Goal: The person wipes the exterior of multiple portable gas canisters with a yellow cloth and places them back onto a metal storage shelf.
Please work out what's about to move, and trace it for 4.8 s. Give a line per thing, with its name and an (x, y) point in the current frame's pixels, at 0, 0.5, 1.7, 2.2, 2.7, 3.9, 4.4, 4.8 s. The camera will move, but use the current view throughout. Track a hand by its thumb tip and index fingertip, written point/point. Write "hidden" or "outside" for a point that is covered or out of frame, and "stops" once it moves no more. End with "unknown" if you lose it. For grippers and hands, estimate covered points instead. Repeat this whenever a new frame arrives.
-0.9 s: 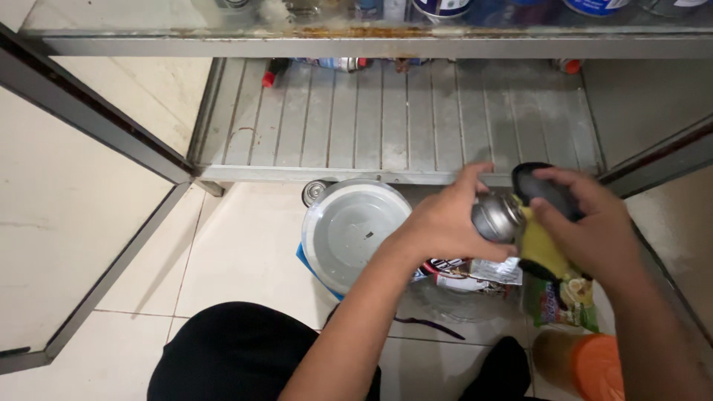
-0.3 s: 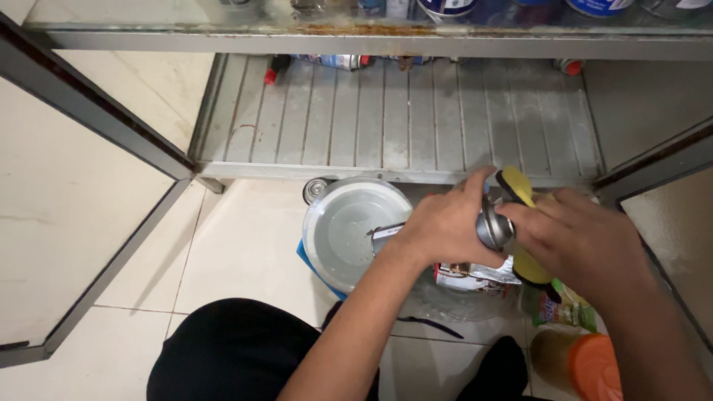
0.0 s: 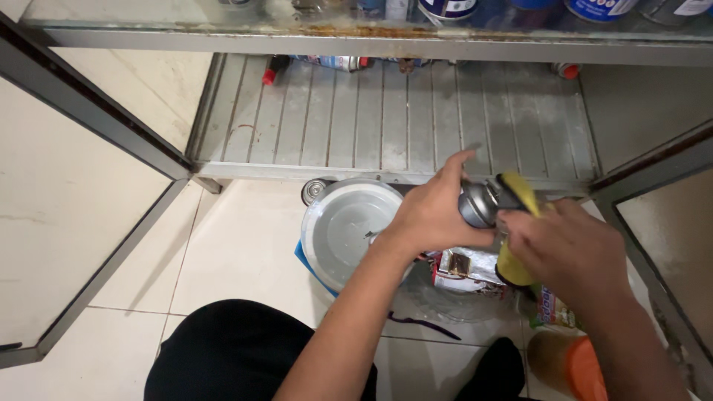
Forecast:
grey and black Wonder Fuel gas canister: (440, 223) (460, 238) (427, 219) (429, 201) (459, 199) (436, 103) outside outside
yellow and black cloth: (518, 232) (536, 231) (509, 240) (555, 243) (546, 258) (529, 250) stops
left hand: (492, 239)/(470, 149) (502, 269)/(495, 171) (481, 226)/(496, 163) (477, 239)/(508, 180) (512, 192)/(463, 145) (474, 86)/(409, 17) outside outside
right hand: (516, 231)/(507, 219) (530, 218)/(532, 190) (522, 237)/(515, 198) (559, 206)/(545, 204) (565, 250)/(587, 228) (425, 133)/(467, 55) outside outside

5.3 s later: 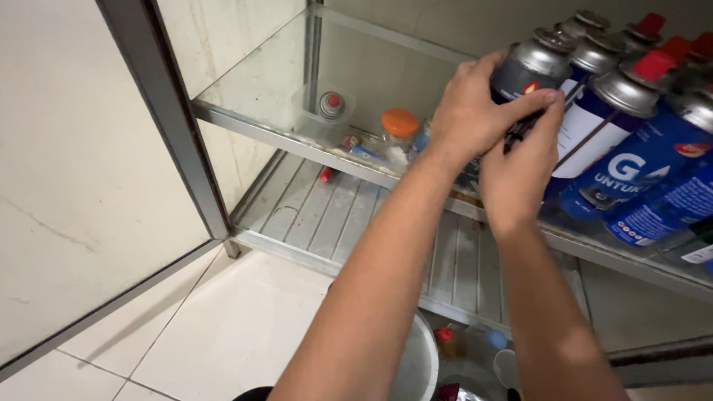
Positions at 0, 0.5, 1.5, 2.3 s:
grey and black Wonder Fuel gas canister: (513, 106) (520, 113) (527, 120) (499, 126)
left hand: (549, 102)/(503, 54) (552, 115)/(504, 69) (530, 164)/(487, 114) (430, 384)/(430, 340)
right hand: (497, 122)/(556, 87) (490, 176)/(530, 145) (539, 187)/(595, 168) (461, 345)/(476, 321)

